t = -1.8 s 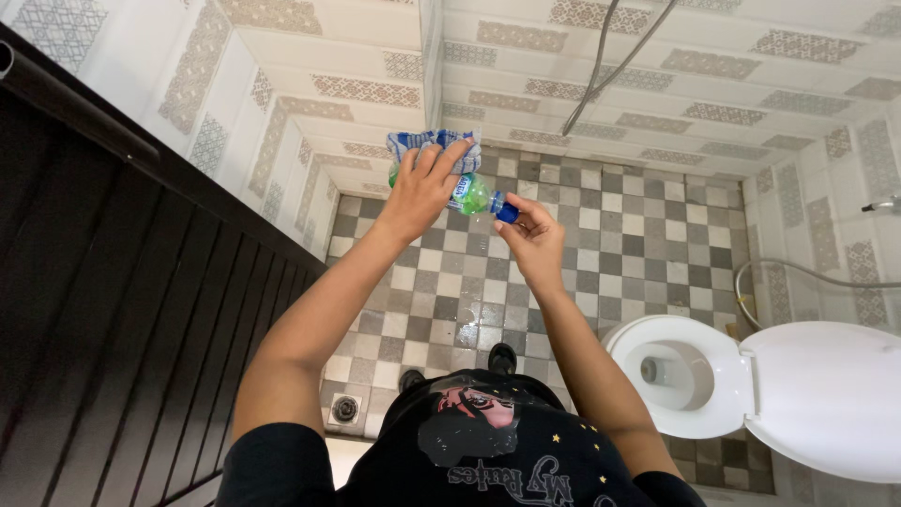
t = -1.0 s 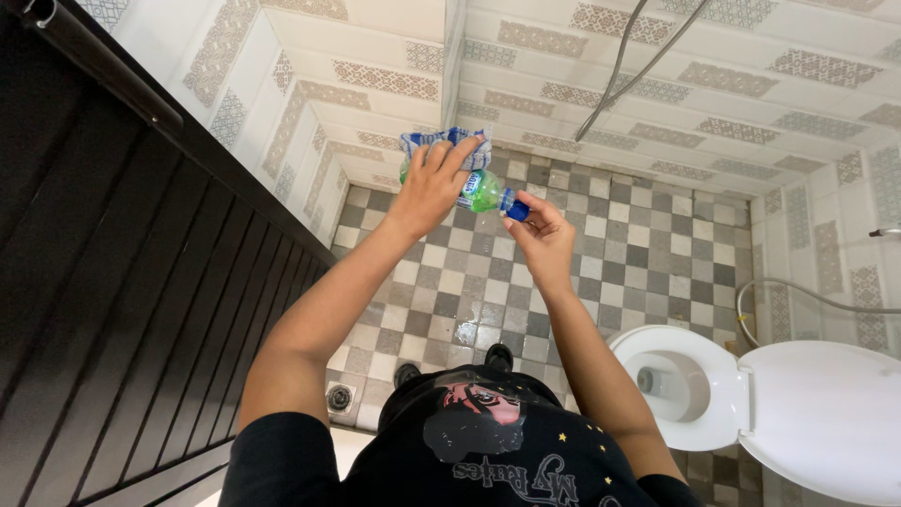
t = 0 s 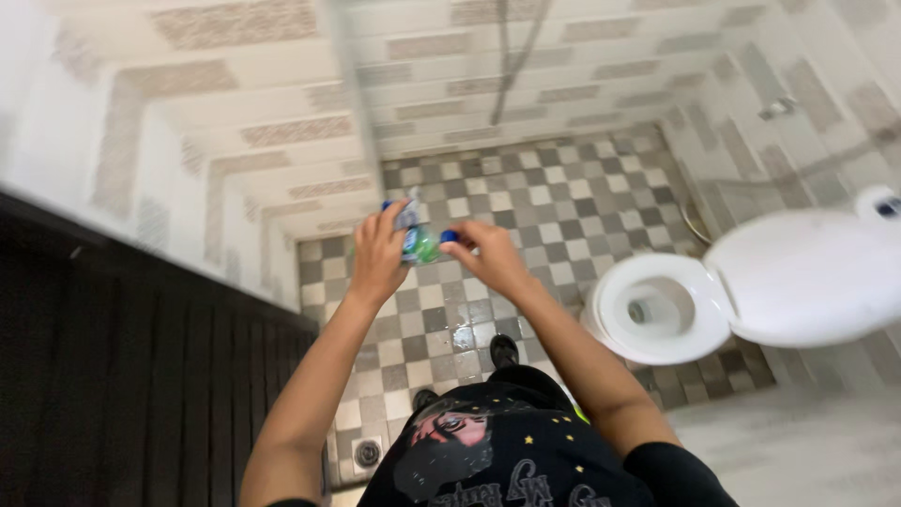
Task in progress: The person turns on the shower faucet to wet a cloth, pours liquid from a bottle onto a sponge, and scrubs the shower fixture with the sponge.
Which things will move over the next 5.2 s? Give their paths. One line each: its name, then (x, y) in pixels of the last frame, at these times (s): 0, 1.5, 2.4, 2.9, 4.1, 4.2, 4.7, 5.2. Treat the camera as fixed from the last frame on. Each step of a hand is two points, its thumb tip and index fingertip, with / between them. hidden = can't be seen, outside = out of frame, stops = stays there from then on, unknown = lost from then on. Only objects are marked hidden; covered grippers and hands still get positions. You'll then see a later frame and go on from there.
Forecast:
plastic bottle of green liquid: (418, 246) (749, 310) (831, 341) outside outside outside outside outside
blue and grey striped cloth: (408, 213) (777, 290) (861, 322) outside outside outside outside outside
blue bottle cap: (449, 238) (804, 327) (880, 361) outside outside outside outside outside
left hand: (408, 255)/(408, 231) (727, 330)/(774, 299) (829, 320)/(856, 326) (899, 345)/outside outside outside outside outside
right hand: (443, 249)/(450, 231) (797, 306)/(797, 330) (877, 336)/(882, 364) outside outside outside outside outside

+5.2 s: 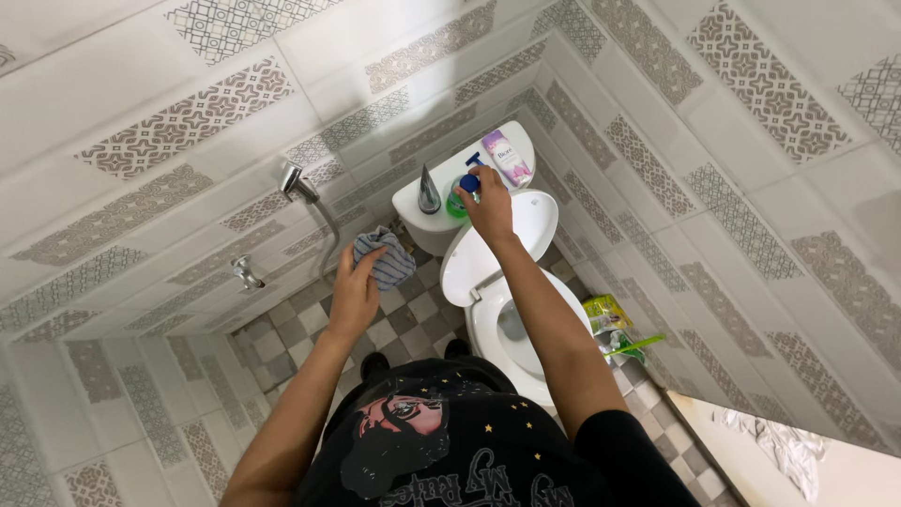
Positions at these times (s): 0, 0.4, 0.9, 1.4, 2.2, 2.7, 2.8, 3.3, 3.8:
plastic bottle of green liquid: (459, 200) (445, 173) stops
blue and grey striped cloth: (386, 258) (388, 252) (420, 239) (403, 258) (257, 383) outside outside outside outside
blue bottle cap: (469, 183) (441, 157) stops
left hand: (370, 275)/(384, 250) (371, 240)/(357, 213) (392, 223)/(391, 221) (380, 259)/(367, 245) (279, 415)/(250, 403) outside outside outside outside
right hand: (457, 191)/(473, 174) (469, 197)/(482, 163) (447, 250)/(428, 248) (440, 231)/(431, 234) (259, 358)/(260, 370) outside outside outside outside

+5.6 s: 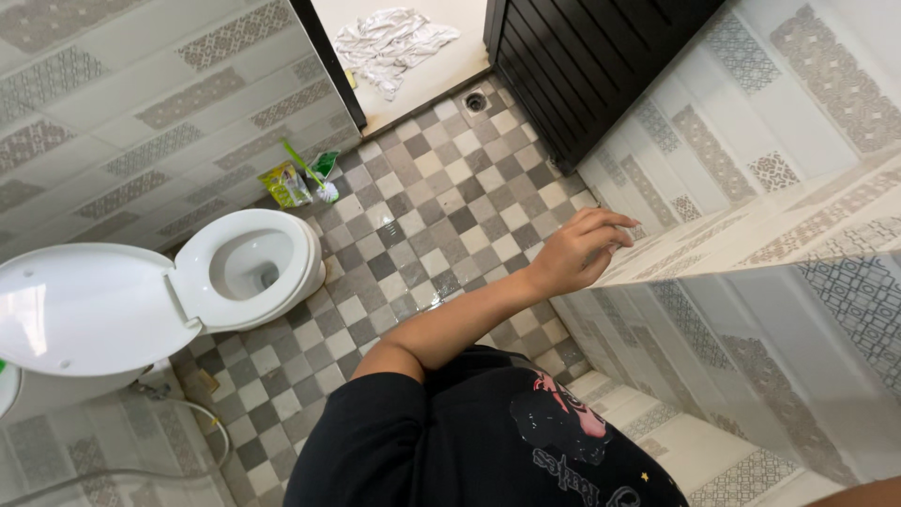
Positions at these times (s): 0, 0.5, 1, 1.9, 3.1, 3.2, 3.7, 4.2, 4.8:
plastic bottle of green liquid: (3, 369) (3, 369) (3, 369) (3, 369) (3, 369) (3, 369) (115, 304) (227, 239) (314, 278)
blue and grey striped cloth: hidden hidden (835, 267) (426, 233) (306, 268) (272, 272) (212, 261) (206, 283) (231, 321)
blue bottle cap: outside outside outside outside outside outside (80, 302) (193, 235) (291, 255)
left hand: (611, 249)/(626, 245) (608, 245)/(621, 243) (591, 242)/(604, 240) (418, 223)/(417, 217) (92, 278)/(73, 284) (52, 276)/(12, 277) (25, 274)/(11, 258) (25, 241)/(7, 224) (169, 265)/(154, 247)

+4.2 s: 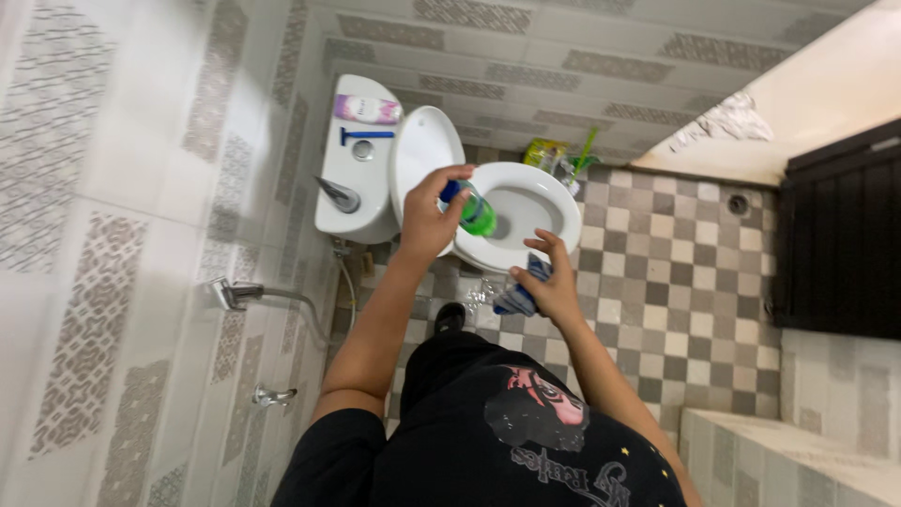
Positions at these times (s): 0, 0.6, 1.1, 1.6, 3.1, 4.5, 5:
plastic bottle of green liquid: (472, 210) (525, 291) (537, 320) (535, 329) (643, 361) (796, 209) (773, 185)
blue and grey striped cloth: (522, 289) (527, 339) (521, 354) (523, 366) (616, 396) (789, 198) (753, 177)
blue bottle cap: (450, 190) (537, 269) (557, 304) (555, 317) (701, 371) (877, 174) (827, 152)
left hand: (466, 193)/(468, 174) (540, 276)/(534, 250) (559, 311)/(558, 291) (556, 325)/(558, 305) (654, 397)/(673, 343) (828, 221)/(819, 193) (795, 190)/(780, 166)
right hand: (516, 272)/(540, 235) (514, 322)/(537, 292) (510, 329)/(531, 305) (513, 340)/(531, 317) (628, 381)/(646, 346) (844, 192)/(852, 168) (784, 162)/(785, 137)

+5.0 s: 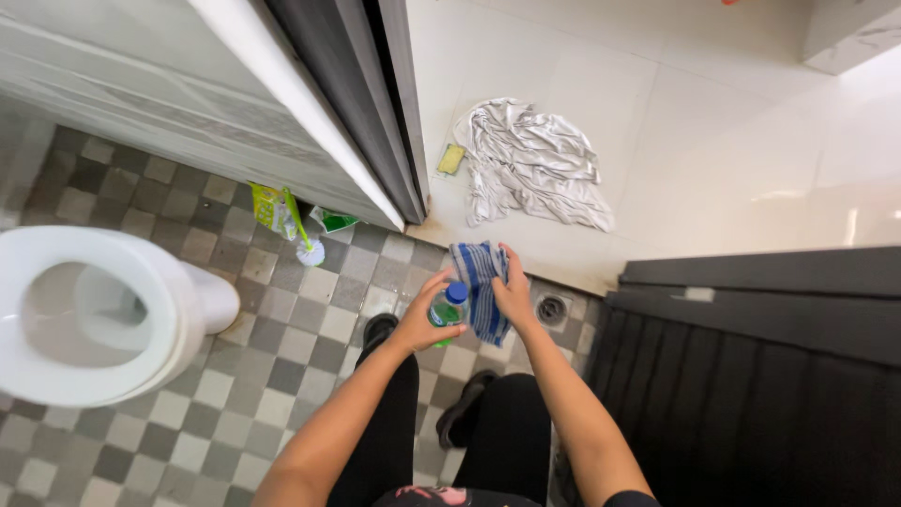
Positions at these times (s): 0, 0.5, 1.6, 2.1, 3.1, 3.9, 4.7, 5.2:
plastic bottle of green liquid: (448, 313) (430, 264) (492, 270) (524, 317) outside outside outside outside
blue and grey striped cloth: (481, 286) (480, 257) stops
yellow and green sponge: (450, 159) (450, 159) (546, 227) (627, 357) outside hidden hidden hidden
blue bottle cap: (458, 292) (442, 257) (504, 257) (553, 306) outside outside hidden outside
left hand: (462, 330)/(454, 288) (442, 282)/(441, 253) (504, 289)/(505, 251) (538, 363)/(548, 299) outside outside outside outside
right hand: (497, 278)/(502, 243) (460, 207)/(466, 182) (553, 223)/(558, 216) (627, 327)/(620, 298) outside outside unknown

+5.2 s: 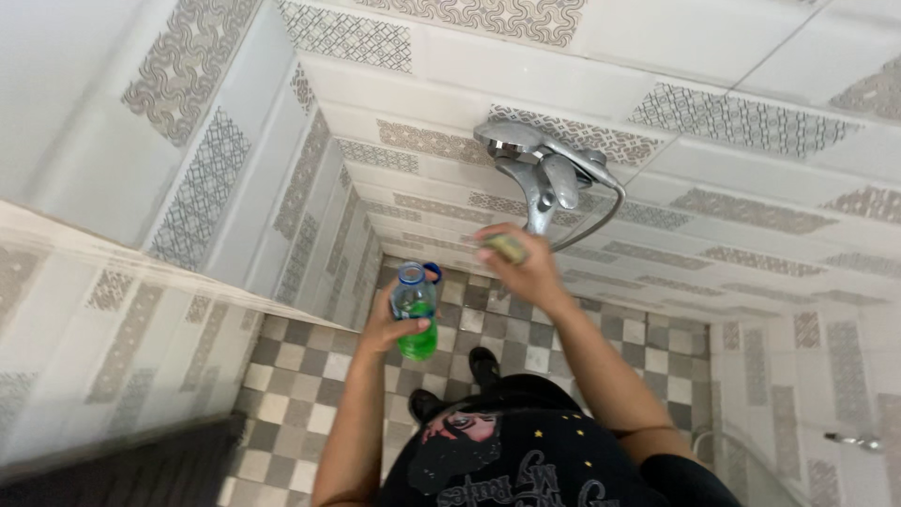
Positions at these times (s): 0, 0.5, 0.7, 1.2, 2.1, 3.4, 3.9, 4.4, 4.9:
plastic bottle of green liquid: (414, 311) (422, 363) (458, 382) (512, 405) (503, 436) (501, 437) (488, 446) (479, 453) (479, 476)
yellow and green sponge: (504, 248) (576, 148) (557, 166) (552, 156) (539, 152) (544, 177) (552, 169) (470, 222) (468, 202)
blue bottle cap: (432, 272) (425, 319) (452, 339) (500, 362) (488, 390) (490, 392) (480, 400) (472, 406) (468, 429)
chrome shower head: (524, 138) (501, 132) (487, 146) (480, 146) (472, 158) (480, 156) stops
left hand: (427, 325)/(430, 279) (434, 367)/(423, 323) (472, 387)/(454, 344) (528, 407)/(498, 367) (521, 439)/(488, 397) (518, 442)/(490, 396) (506, 450)/(479, 403) (495, 461)/(471, 414) (493, 476)/(469, 431)
right hand: (484, 254)/(482, 238) (570, 158)/(574, 136) (556, 178)/(547, 153) (550, 168)/(536, 141) (547, 162)/(536, 144) (534, 191)/(532, 167) (537, 187)/(536, 156) (466, 210)/(457, 205) (485, 176)/(467, 169)

